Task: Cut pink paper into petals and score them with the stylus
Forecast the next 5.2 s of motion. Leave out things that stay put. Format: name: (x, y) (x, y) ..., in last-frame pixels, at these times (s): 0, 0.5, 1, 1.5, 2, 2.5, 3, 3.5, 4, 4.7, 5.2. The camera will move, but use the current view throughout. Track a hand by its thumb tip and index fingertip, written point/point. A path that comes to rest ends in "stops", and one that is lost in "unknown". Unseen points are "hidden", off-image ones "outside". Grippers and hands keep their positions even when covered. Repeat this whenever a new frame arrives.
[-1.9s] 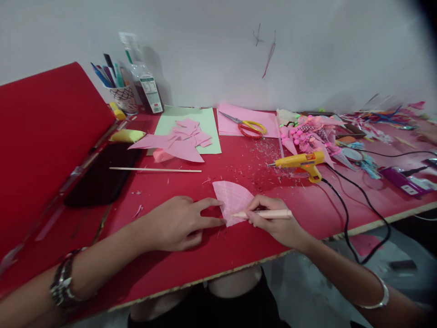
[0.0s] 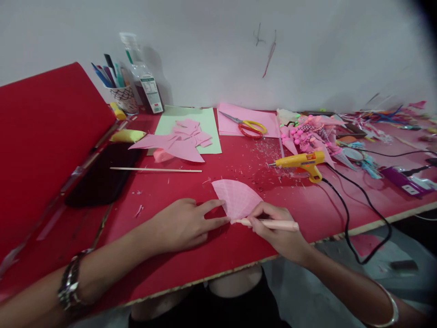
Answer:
pale peach stylus pen: (268, 224) (279, 216) (289, 210) (293, 207) (280, 202) (272, 205) (280, 208) (265, 216) (256, 224) (258, 206) (258, 195)
pink fan-shaped paper petal: (236, 199) (236, 199) (236, 199) (236, 199) (238, 200) (235, 208) (240, 217) (234, 213) stops
left hand: (209, 230)/(228, 219) (211, 230)/(229, 220) (210, 229)/(229, 220) (209, 228)/(229, 220) (209, 226)/(222, 217) (209, 211)/(213, 203) (206, 233)/(226, 225) (202, 238)/(224, 229) stops
right hand: (251, 219)/(252, 226) (261, 211)/(263, 217) (272, 203)/(273, 209) (277, 198)/(279, 205) (268, 204)/(264, 200) (260, 210)/(260, 206) (263, 206)/(251, 198) (247, 213)/(253, 222) (238, 222)/(248, 230) (243, 202)/(251, 212) (245, 191)/(251, 200)

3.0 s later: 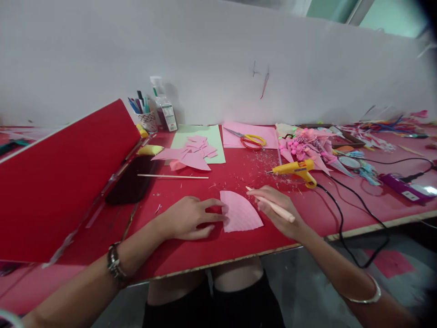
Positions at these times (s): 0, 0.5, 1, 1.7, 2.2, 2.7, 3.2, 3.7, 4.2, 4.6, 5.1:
pale peach stylus pen: (272, 205) (260, 213) (253, 220) (255, 205) (256, 197) (260, 187) (265, 202) (241, 179) (241, 148) (232, 145) (222, 146)
pink fan-shaped paper petal: (239, 212) (235, 210) (235, 210) (235, 210) (235, 210) (235, 210) (238, 210) (211, 186) (225, 158) (222, 154) (224, 154)
left hand: (211, 227)/(228, 222) (209, 231)/(227, 226) (210, 231)/(227, 225) (210, 231)/(227, 226) (209, 233)/(227, 228) (209, 232)/(227, 227) (210, 224)/(227, 214) (209, 197)/(202, 209) (208, 201)/(209, 208) (208, 209)/(208, 215) (207, 209)/(210, 214)
right hand: (258, 203)/(248, 198) (245, 210)/(250, 217) (239, 219)/(247, 226) (243, 203)/(250, 211) (244, 194)/(250, 201) (250, 183)/(248, 184) (252, 205)/(255, 203) (230, 182)/(233, 184) (239, 153)/(238, 152) (237, 148)/(230, 148) (217, 150)/(217, 148)

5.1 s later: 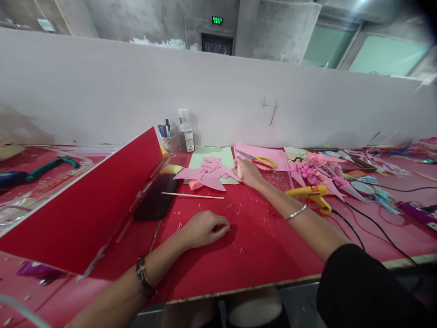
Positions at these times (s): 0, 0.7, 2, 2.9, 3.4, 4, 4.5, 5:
pale peach stylus pen: (238, 168) (246, 170) (287, 214) (270, 231) (271, 232) (279, 231) (284, 231) (274, 235)
pink fan-shaped paper petal: (212, 182) (225, 169) (254, 229) stops
left hand: (226, 228)/(228, 234) (224, 218)/(224, 226) (231, 239)/(235, 236) (231, 241)/(241, 237) stops
right hand: (234, 171)/(234, 169) (238, 175)/(242, 170) (272, 212)/(269, 205) (254, 236)/(261, 242) (255, 237)/(263, 243) (263, 234)/(271, 241) (267, 232)/(273, 239) (258, 239)/(266, 246)

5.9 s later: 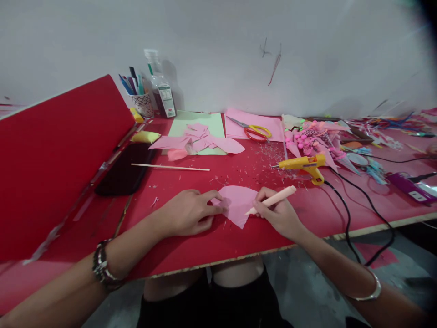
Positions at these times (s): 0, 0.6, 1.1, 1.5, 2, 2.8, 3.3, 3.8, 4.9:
pale peach stylus pen: (271, 200) (253, 205) (259, 203) (270, 202) (276, 200) (250, 202) (265, 199) (275, 201) (246, 199)
left hand: (212, 217)/(226, 211) (211, 218)/(226, 213) (211, 217)/(226, 212) (211, 216)/(228, 211) (211, 217)/(227, 212) (211, 216)/(221, 212) (211, 214)/(223, 211) (210, 214)/(222, 211) (201, 203)/(220, 206)
right hand: (253, 202)/(258, 210) (236, 209)/(243, 215) (242, 207)/(249, 214) (253, 204)/(259, 212) (257, 200)/(260, 206) (234, 206)/(241, 211) (249, 200)/(255, 208) (258, 201)/(264, 209) (230, 202)/(240, 206)

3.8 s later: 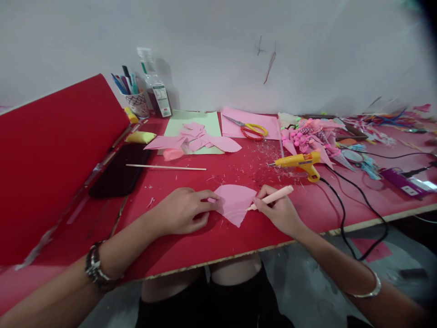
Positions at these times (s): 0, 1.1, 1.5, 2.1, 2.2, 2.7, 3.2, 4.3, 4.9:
pale peach stylus pen: (271, 199) (242, 198) (253, 195) (273, 196) (274, 196) (267, 193) (237, 193) (239, 193) (263, 191)
left hand: (207, 213)/(219, 210) (198, 203)/(216, 206) stops
right hand: (254, 199)/(260, 207) (227, 201)/(236, 205) (239, 197)/(247, 203) (257, 195)/(264, 203) (258, 195)/(265, 203) (249, 194)/(251, 196) (225, 194)/(230, 200) (227, 195)/(233, 201) (248, 190)/(255, 198)

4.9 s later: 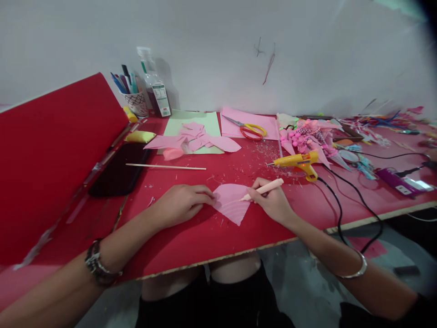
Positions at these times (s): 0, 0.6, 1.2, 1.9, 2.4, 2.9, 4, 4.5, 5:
pale peach stylus pen: (262, 190) (275, 192) (238, 188) (235, 189) (250, 184) (265, 184) (238, 182) (228, 185) (238, 182)
right hand: (248, 189)/(254, 197) (261, 189)/(268, 199) (224, 189)/(232, 193) (221, 191)/(230, 195) (237, 185)/(244, 190) (252, 183)/(258, 190) (224, 185)/(232, 189) (215, 188)/(225, 192) (226, 184)/(236, 188)

